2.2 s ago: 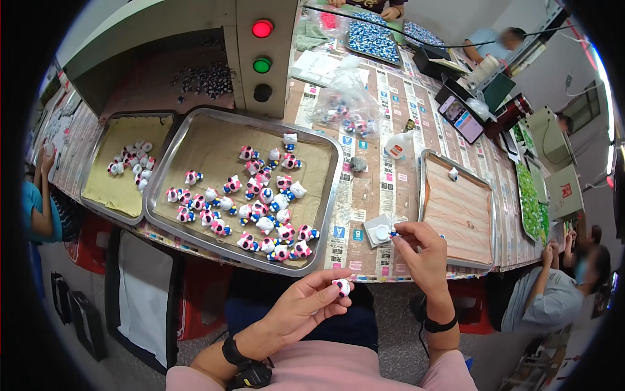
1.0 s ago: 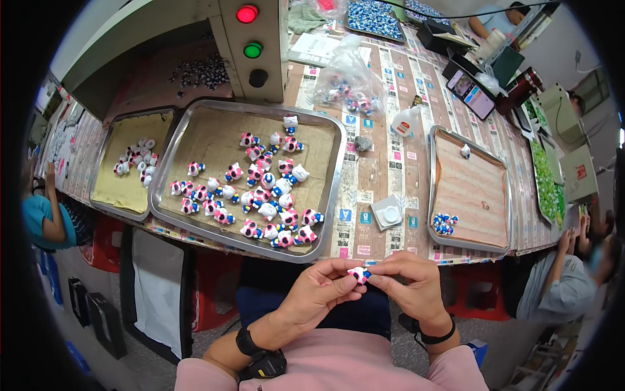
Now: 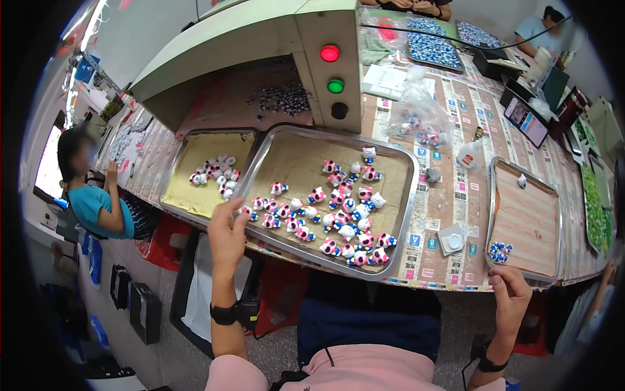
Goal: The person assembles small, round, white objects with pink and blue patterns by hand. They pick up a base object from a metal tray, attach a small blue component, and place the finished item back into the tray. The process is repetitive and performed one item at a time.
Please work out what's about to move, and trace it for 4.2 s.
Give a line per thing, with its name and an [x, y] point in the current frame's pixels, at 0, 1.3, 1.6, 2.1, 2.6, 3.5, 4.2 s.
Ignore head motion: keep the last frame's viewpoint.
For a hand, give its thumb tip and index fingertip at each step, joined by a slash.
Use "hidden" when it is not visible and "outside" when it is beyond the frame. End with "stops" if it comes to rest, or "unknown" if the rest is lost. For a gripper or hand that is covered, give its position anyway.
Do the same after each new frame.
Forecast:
white and pink toy head: hidden [412, 290] [409, 290] [417, 295] [423, 293] [388, 275] [279, 186]
small blue toy body: hidden [470, 265] [462, 243] [458, 242] [435, 294] [401, 279] [285, 181]
left hand: [242, 212]/[241, 203] [405, 291]/[416, 278] [401, 293]/[413, 278] [410, 299]/[423, 282] [416, 296]/[424, 282] [383, 279]/[383, 261] [239, 186]/[237, 170]
right hand: [495, 279]/[496, 271] [472, 271]/[472, 260] [468, 250]/[468, 240] [464, 247]/[465, 239] [440, 299]/[441, 288] [425, 309]/[430, 287] [437, 295]/[436, 285]

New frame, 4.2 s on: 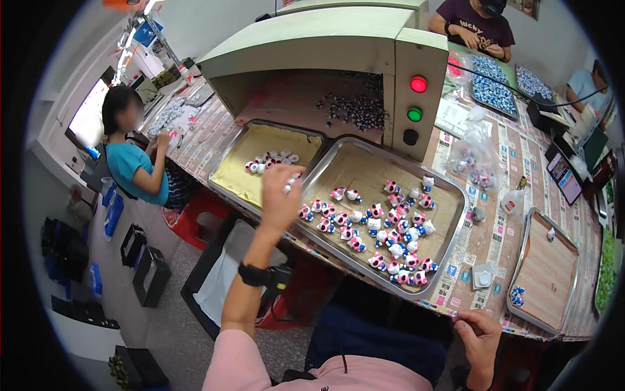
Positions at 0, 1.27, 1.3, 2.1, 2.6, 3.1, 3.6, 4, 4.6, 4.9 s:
white and pink toy head: hidden [273, 177] [275, 175] [415, 342] [420, 342] [421, 330] [420, 331] [425, 328] [438, 317] [436, 320]
small blue toy body: hidden hidden hidden hidden hidden [512, 293] [486, 278] [485, 278] [456, 317] [453, 321]
white and pink toy head: hidden [265, 195] [266, 195] [414, 333] [415, 336] [415, 325] [411, 328] [414, 324] [424, 317] [422, 318]
left hand: [297, 185]/[299, 169] [269, 170]/[276, 175] [269, 169]/[278, 176] [416, 336]/[424, 333] [419, 339]/[427, 337] [418, 326]/[429, 326] [415, 329]/[428, 326] [418, 324]/[432, 320] [433, 318]/[441, 307] [432, 321]/[440, 312]
right hand: [457, 324]/[458, 315] [471, 325]/[471, 318] [478, 323]/[478, 317] [524, 308]/[527, 301] [515, 294]/[516, 288] [514, 298]/[516, 290] [487, 284]/[490, 279] [487, 283]/[489, 279] [459, 323]/[462, 313] [455, 326]/[458, 317]

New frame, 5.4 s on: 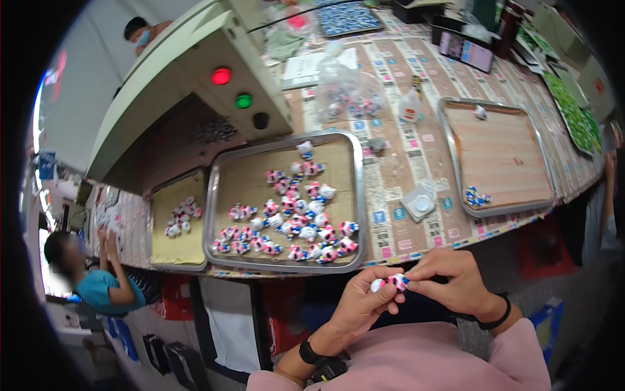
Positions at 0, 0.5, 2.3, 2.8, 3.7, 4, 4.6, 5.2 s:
white and pink toy head: [396, 282] [252, 202] stops
small blue toy body: [405, 282] [260, 201] stops
white and pink toy head: [377, 285] [240, 208] [406, 267] [399, 275] [403, 270] [406, 271] [409, 278] [216, 218]
small blue toy body: hidden hidden [470, 212] [439, 208] [426, 244] [417, 264] [417, 274] [226, 215]
white and pink toy head: hidden hidden [381, 296] [375, 299] hidden hidden [381, 289] [312, 275]
left hand: [391, 285]/[398, 270] [255, 207]/[255, 196] [394, 274]/[408, 255] [387, 276]/[399, 263] [398, 276]/[406, 258] [403, 278]/[408, 258] [408, 284]/[413, 265] [223, 224]/[219, 214]
right hand: [413, 286]/[408, 276] [450, 252]/[447, 242] [473, 217]/[466, 206] [443, 215]/[438, 205] [431, 248]/[427, 237] [423, 269]/[418, 257] [419, 279]/[416, 269] [448, 256]/[445, 244]

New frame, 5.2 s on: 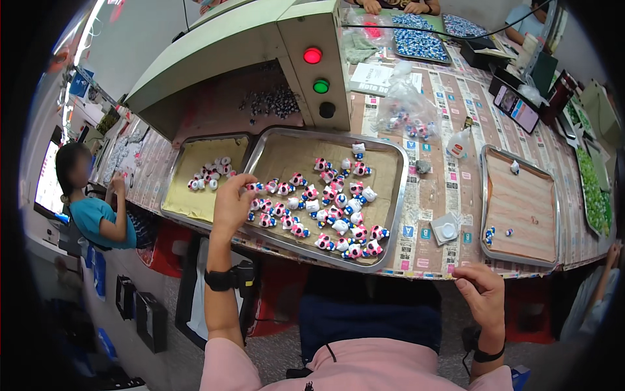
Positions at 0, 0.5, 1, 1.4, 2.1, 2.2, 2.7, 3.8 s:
white and pink toy head: [336, 265] [284, 231] [411, 284] [417, 281] [418, 279] [418, 278] [421, 281] [279, 172]
small blue toy body: [509, 233] [509, 233] [506, 236] [469, 243] [450, 231] [451, 236] [430, 281] [288, 173]
left hand: [254, 194]/[254, 183] [288, 240]/[285, 221] [409, 284]/[422, 276] [410, 285]/[424, 270] [410, 281]/[421, 269] [410, 281]/[420, 267] [416, 284]/[424, 271] [285, 173]/[282, 167]
right hand: [458, 283]/[458, 271] [523, 248]/[525, 240] [505, 242]/[506, 233] [471, 250]/[471, 240] [456, 236]/[456, 230] [456, 244]/[456, 237] [435, 288]/[436, 275] [433, 289]/[433, 279]

